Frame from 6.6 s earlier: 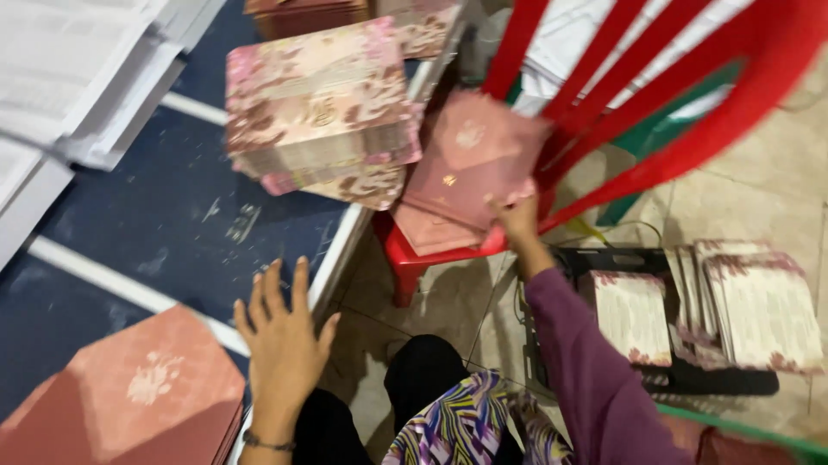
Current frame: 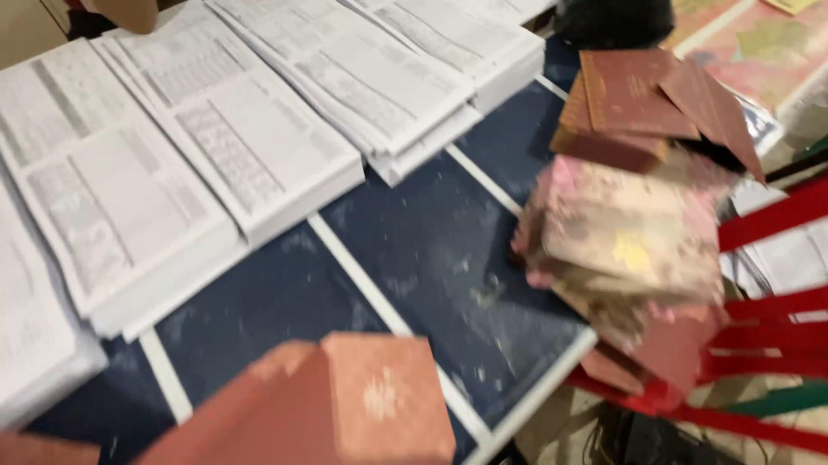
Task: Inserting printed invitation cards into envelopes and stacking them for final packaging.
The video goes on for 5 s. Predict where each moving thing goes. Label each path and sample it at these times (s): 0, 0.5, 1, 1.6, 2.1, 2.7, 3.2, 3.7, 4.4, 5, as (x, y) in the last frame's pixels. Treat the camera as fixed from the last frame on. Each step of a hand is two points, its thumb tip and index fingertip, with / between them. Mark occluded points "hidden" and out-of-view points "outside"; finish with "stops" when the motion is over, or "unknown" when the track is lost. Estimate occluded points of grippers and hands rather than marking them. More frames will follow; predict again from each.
stack of empty maroon envelopes: (310, 413) (310, 413) (310, 413) (344, 426) (405, 389) (442, 401) (457, 390) (489, 409) (530, 464) (530, 464)
maroon envelope: hidden hidden hidden hidden hidden hidden hidden (510, 381) (490, 401) (445, 429)
floral invitation card: hidden hidden hidden hidden hidden (636, 239) (648, 235) (645, 248) (671, 215) (565, 386)

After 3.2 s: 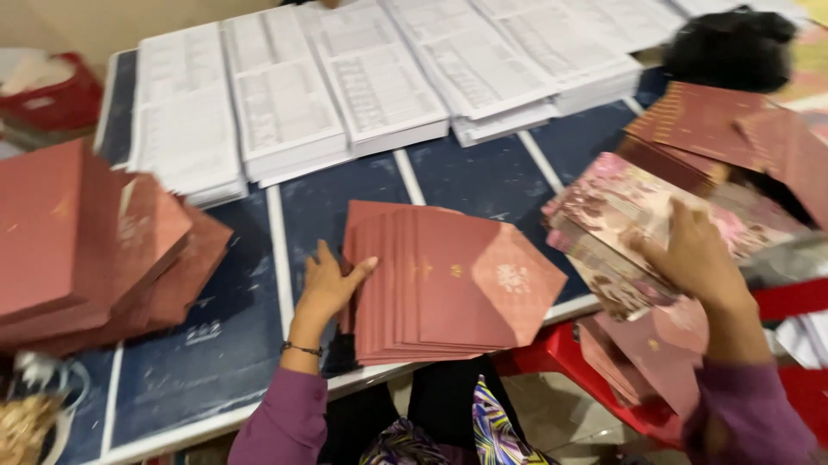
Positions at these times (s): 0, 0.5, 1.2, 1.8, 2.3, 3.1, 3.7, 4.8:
stack of empty maroon envelopes: (446, 282) (460, 279) (477, 329) (477, 329) (477, 329) (477, 329) (463, 276) hidden
maroon envelope: hidden (488, 282) (458, 256) (417, 243) (391, 257) (269, 338) (256, 346) (256, 346)
floral invitation card: (653, 213) (641, 216) (671, 190) (519, 272) (506, 275) (284, 329) stops
maroon envelope: hidden hidden hidden hidden hidden (492, 272) (496, 281) (413, 263)
floral invitation card: hidden hidden hidden (628, 228) (628, 228) (628, 228) (646, 224) (512, 289)
left hand: (381, 262)/(326, 242) (468, 243)/(400, 204) (445, 242)/(368, 194) (431, 254)/(348, 204) (412, 269)/(329, 223) (263, 319)/(185, 300) (504, 258)/(439, 201) (433, 264)/(359, 219)
right hand: (628, 241)/(669, 230) (608, 268)/(640, 237) (724, 302)/(736, 256) (558, 291)/(583, 254) (549, 290)/(562, 268) (596, 237)/(642, 200) (619, 260)/(652, 264) (573, 297)/(598, 263)

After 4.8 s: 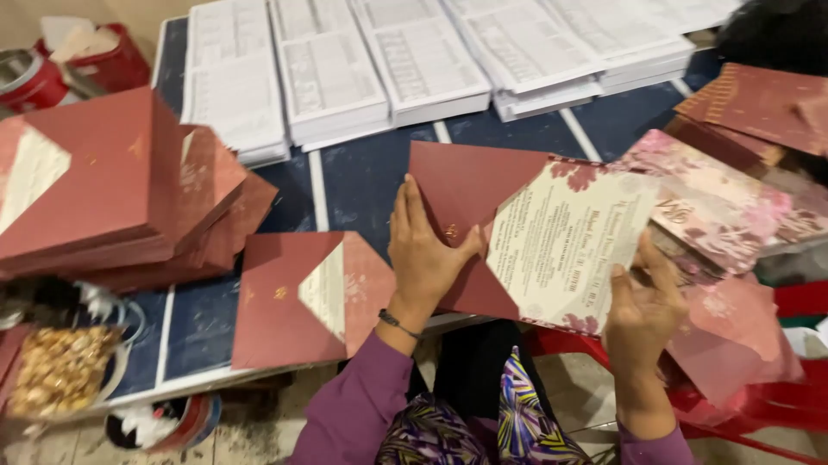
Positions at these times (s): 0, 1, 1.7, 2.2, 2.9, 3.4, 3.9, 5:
stack of empty maroon envelopes: hidden (490, 240) (498, 242) (505, 237) (570, 207) (570, 207) (570, 207) (488, 233)
maroon envelope: (472, 213) (321, 303) (314, 303) (269, 303) stops
floral invitation card: (569, 243) (336, 300) (321, 300) (330, 292) (330, 292) (330, 292) (330, 292) hidden
maroon envelope: hidden (526, 244) (533, 248) (513, 251) (470, 264) (445, 231) (383, 227) (318, 270)
floral invitation card: (705, 200) (705, 200) (705, 200) (705, 200) (705, 200) (685, 197) (688, 204) (688, 204)
maroon envelope: hidden hidden hidden hidden hidden (519, 318) (515, 308) (512, 228)
left hand: (477, 229)/(408, 180) (319, 300)/(263, 264) (300, 295)/(257, 280) (438, 270)/(408, 237) (455, 259)/(409, 201) (430, 224)/(382, 160) (365, 223)/(310, 196) (295, 272)/(234, 251)
right hand: (618, 266)/(647, 233) (533, 286)/(531, 263) (499, 326)/(507, 268) (473, 328)/(494, 263) (624, 241)/(668, 196) (644, 245)/(666, 223) (466, 397)/(509, 287) (490, 307)/(481, 254)

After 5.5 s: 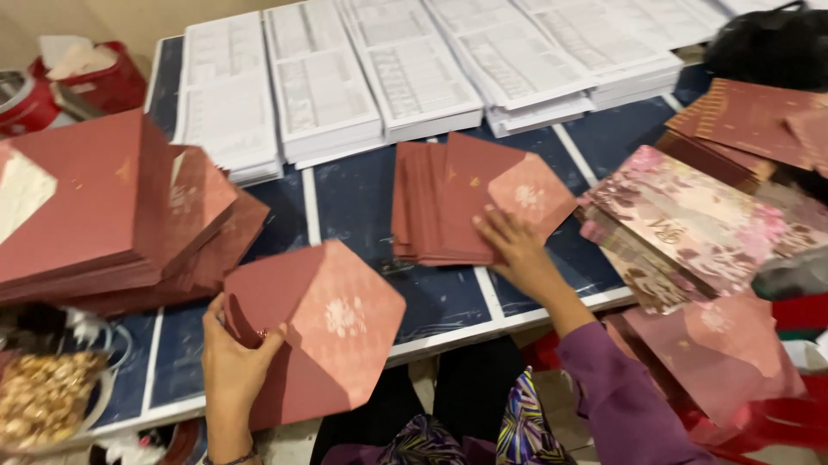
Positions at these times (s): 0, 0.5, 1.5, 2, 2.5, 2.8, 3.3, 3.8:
maroon envelope: (310, 333) (309, 345) (366, 286) (364, 299) (343, 308) (343, 310) (332, 326) (286, 328)
floral invitation card: (686, 217) (686, 217) (684, 217) (639, 206) (475, 302) (461, 307) (371, 319) (300, 309)
left hand: (279, 327)/(222, 296) (282, 340)/(228, 312) (356, 286)/(292, 255) (366, 298)/(303, 269) (377, 310)/(312, 278) (384, 312)/(318, 275) (348, 324)/(294, 292) (390, 319)/(343, 275)
right hand: (493, 267)/(478, 219) (412, 347)/(408, 310) (659, 260)/(680, 260) (668, 273)/(729, 285) (530, 313)/(543, 271) (514, 313)/(525, 269) (459, 323)/(458, 291) (506, 261)/(516, 212)

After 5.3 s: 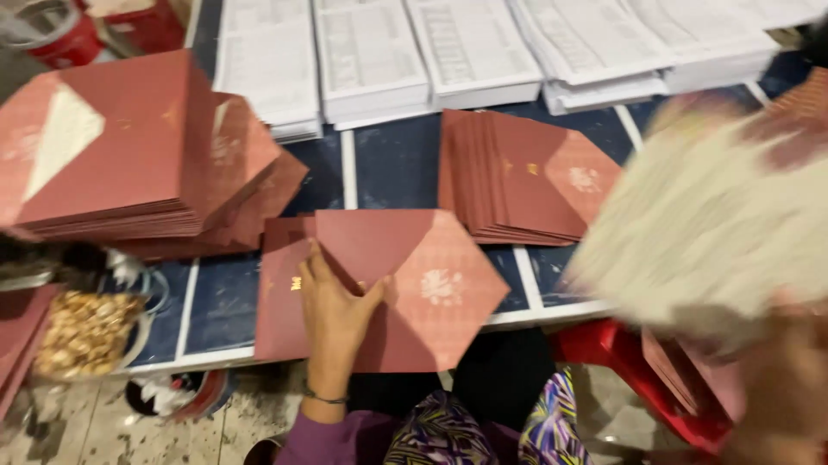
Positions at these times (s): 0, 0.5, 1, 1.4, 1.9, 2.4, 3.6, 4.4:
maroon envelope: (404, 291) (397, 291) (437, 319) (308, 312) (343, 287) (302, 276) stops
floral invitation card: (705, 220) (502, 296) (465, 313) (330, 303) (363, 270) hidden hidden (346, 263)
maroon envelope: (554, 174) (554, 174) (554, 174) (555, 169) (546, 185) (409, 296) (379, 312) (423, 292)
floral invitation card: hidden (742, 214) (742, 214) (742, 214) (742, 214) (742, 214) outside (526, 300)
left hand: (384, 278)/(310, 240) (412, 287)/(336, 248) (437, 306)/(367, 267) (305, 304)/(237, 274) (354, 265)/(304, 240) (357, 278)/(341, 241) (373, 295)/(298, 252) (429, 286)/(362, 241)
right hand: (772, 293)/(750, 280) (548, 308)/(568, 264) (471, 328)/(487, 289) (527, 243)/(556, 189) (550, 252)/(541, 247) (628, 224)/(622, 225) outside (587, 310)/(604, 270)

